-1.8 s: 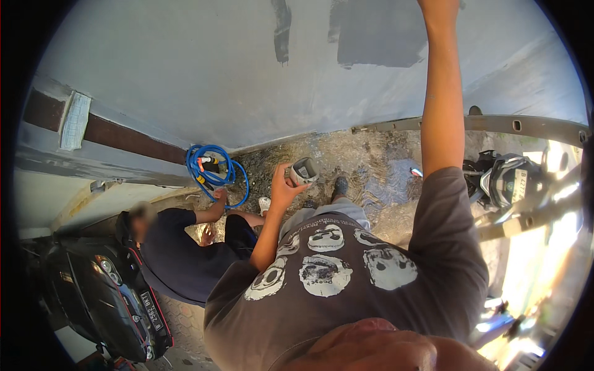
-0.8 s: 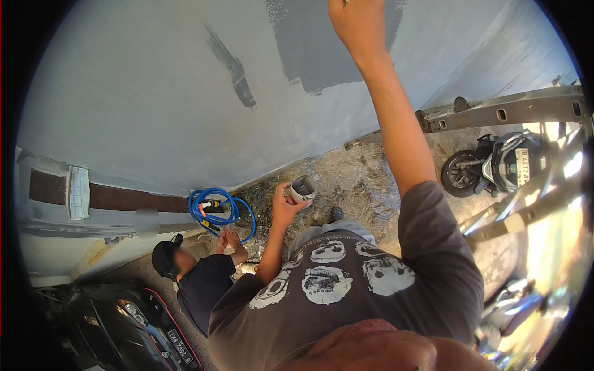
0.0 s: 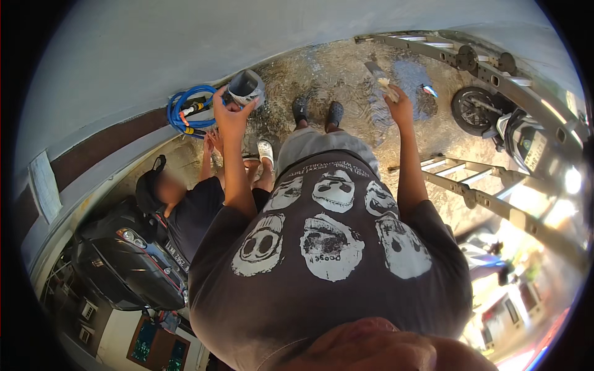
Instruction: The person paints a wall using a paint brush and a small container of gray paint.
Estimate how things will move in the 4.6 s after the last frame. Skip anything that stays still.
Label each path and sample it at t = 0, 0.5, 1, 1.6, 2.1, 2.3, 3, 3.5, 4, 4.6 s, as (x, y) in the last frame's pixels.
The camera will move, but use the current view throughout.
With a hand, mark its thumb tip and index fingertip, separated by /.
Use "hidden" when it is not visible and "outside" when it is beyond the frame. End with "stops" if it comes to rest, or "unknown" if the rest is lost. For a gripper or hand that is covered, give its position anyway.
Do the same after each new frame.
small gray paint container: (246, 88) (203, 74) (171, 87) (221, 65) (235, 59) (240, 57) (243, 61) (251, 109) (280, 170) (282, 166)
paint brush with pale wooden handle: (382, 80) (363, 56) (338, 29) outside outside outside outside (341, 1) outside (421, 9)
left hand: (255, 99)/(227, 89) (214, 84)/(188, 78) (181, 95)/(155, 91) (228, 80)/(204, 64) (240, 75)/(218, 56) (245, 74)/(223, 53) (247, 77)/(225, 57) (262, 123)/(233, 110) (291, 178)/(264, 173) (294, 173)/(266, 169)
right hand: (386, 94)/(391, 85) outside (344, 44)/(345, 32) outside unknown

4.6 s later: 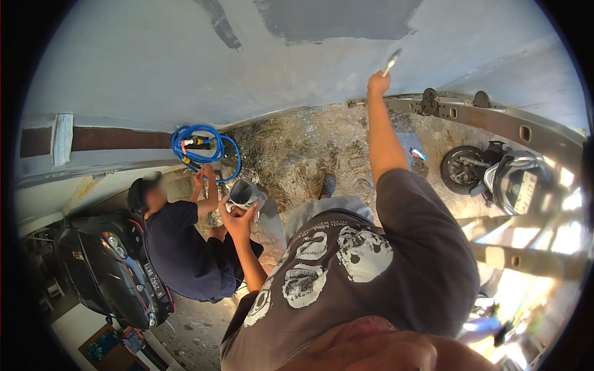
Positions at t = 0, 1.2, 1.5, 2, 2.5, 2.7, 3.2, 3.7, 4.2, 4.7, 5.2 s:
small gray paint container: (244, 196) (263, 159) (289, 143) (308, 144) (312, 143) (318, 146) (311, 144) (313, 145) (316, 142) (322, 139) (328, 143)
paint brush with pale wooden handle: (391, 64) (314, 102) (340, 133) (337, 151) (340, 148) (332, 146) (323, 146) (326, 145) (342, 143) (344, 147) (357, 147)
left hand: (253, 204)/(230, 195) (271, 173)/(251, 156) (291, 159)/(280, 136) (305, 160)/(298, 137) (306, 158)/(300, 136) (311, 162)/(308, 139) (309, 161)/(301, 137) (311, 162)/(303, 138) (313, 161)/(303, 137) (318, 159)/(311, 132) (322, 162)/(318, 135)
right hand: (379, 71)/(378, 70) (332, 109)/(329, 103) (365, 137)/(362, 130) (352, 155)/(352, 150) (355, 152)/(356, 148) (345, 150)/(346, 144) (325, 156)/(327, 146) (331, 147)/(331, 141) (349, 151)/(349, 141) (353, 160)/(353, 149) (370, 159)/(371, 154)

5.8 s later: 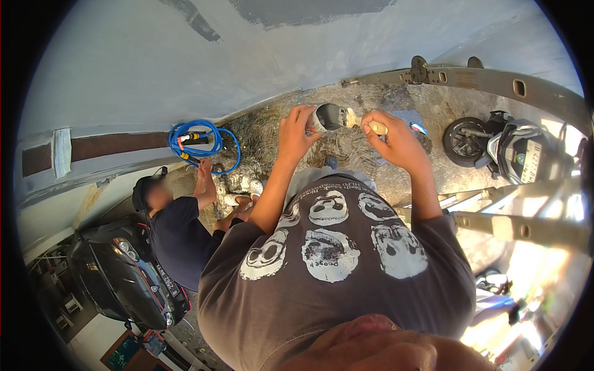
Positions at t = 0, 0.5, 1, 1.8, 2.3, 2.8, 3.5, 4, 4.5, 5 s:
small gray paint container: (325, 118) (318, 117) (314, 117) (288, 125) (260, 137) (251, 138) (242, 154) (238, 159) (232, 164) (234, 162)
paint brush with pale wooden handle: (353, 119) (357, 116) (360, 109) (391, 95) (348, 93) outside (264, 45) (244, 30) (221, 16) outside
left hand: (318, 137)/(315, 108) (312, 135)/(307, 108) (310, 136)/(302, 108) (287, 142)/(275, 117) (270, 149)/(250, 130) (261, 148)/(237, 134) (253, 163)/(228, 150) (249, 169)/(225, 155) (243, 173)/(219, 162) (244, 171)/(221, 158)
right hand: (365, 131)/(368, 126) (377, 127)/(378, 124) (395, 93)/(383, 102) (420, 122)/(407, 115) (377, 114)/(363, 110) (262, 19)/(259, 11) (256, 41)/(262, 40) unknown

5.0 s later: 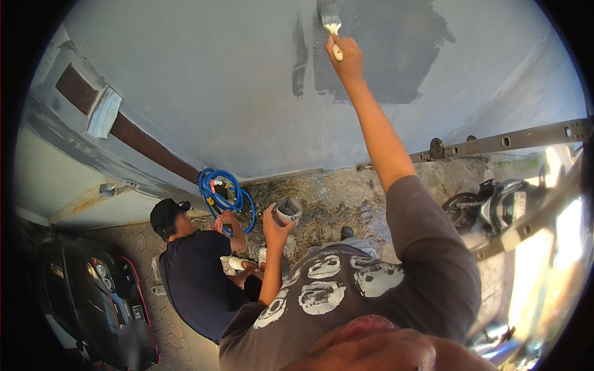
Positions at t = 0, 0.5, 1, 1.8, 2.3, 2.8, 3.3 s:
paint brush with pale wooden handle: (332, 28) (337, 15) (320, 124) (313, 105) (314, 124) (314, 141) (321, 153)
right hand: (328, 39)/(331, 37) (324, 6)/(326, 5) (315, 118)/(316, 117) (311, 110)/(312, 108) outside (316, 134)/(315, 138) (326, 150)/(321, 153)

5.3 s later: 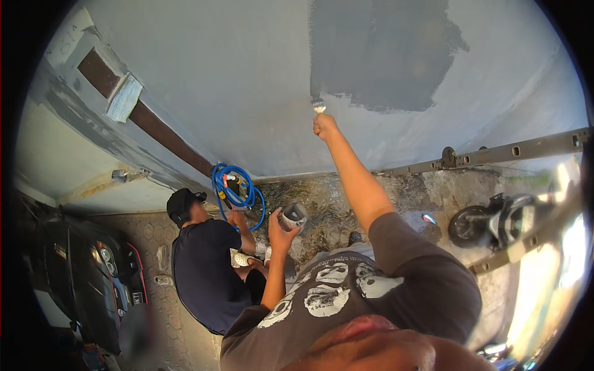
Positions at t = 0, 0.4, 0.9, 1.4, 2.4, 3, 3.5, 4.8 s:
small gray paint container: (292, 218) (294, 217) (292, 221) (302, 215) (293, 221) (295, 221) (327, 212) (432, 345)
paint brush with pale wooden handle: (319, 108) (309, 81) (294, 41) (319, 133) (311, 99) (355, 158) (387, 209) outside
left hand: (302, 225)/(283, 206) (302, 226)/(282, 208) (299, 231)/(279, 213) (308, 225)/(289, 205) (301, 231)/(280, 213) (301, 232)/(282, 213) (327, 225)/(315, 199) (421, 348)/(445, 336)
right hand: (321, 107)/(319, 107) (308, 16)/(298, 22) (294, 49)/(290, 51) (318, 132)/(313, 136) (311, 116)/(313, 106) (333, 10)/outside (385, 225)/(389, 220) outside

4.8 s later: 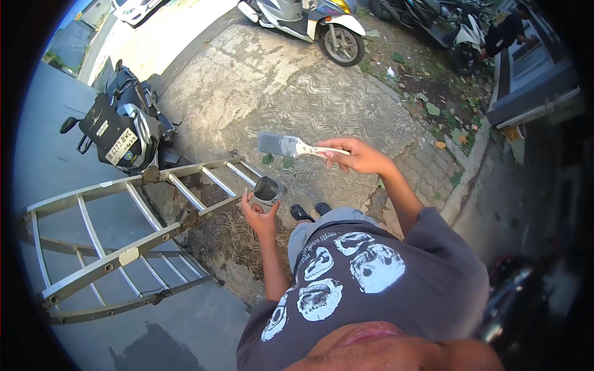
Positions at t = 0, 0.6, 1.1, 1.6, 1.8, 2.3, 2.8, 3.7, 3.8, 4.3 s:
small gray paint container: (266, 192) (259, 165) (272, 135) (292, 103) (288, 94) (267, 61) (232, 36) (212, 35) (215, 39) (272, 55)
paint brush with pale wooden handle: (301, 147) (285, 152) (292, 125) (298, 86) (296, 72) (277, 58) (239, 30) (207, 23) (210, 28) (263, 42)
left hand: (279, 202)/(246, 190) (268, 180)/(240, 156) (276, 151)/(257, 118) (298, 118)/(282, 90) (293, 107)/(273, 84) (273, 71)/(251, 55) (238, 43)/(216, 36) (224, 35)/(200, 41) (227, 37)/(203, 45) (282, 50)/(268, 61)
right hand: (328, 153)/(317, 143) (304, 152)/(299, 149) (310, 126)/(309, 123) (301, 85)/(302, 88) (301, 69)/(303, 71) (283, 70)/(281, 55) (259, 39)/(260, 29) (205, 23)/(200, 26) (210, 26)/(205, 31) (263, 39)/(258, 47)

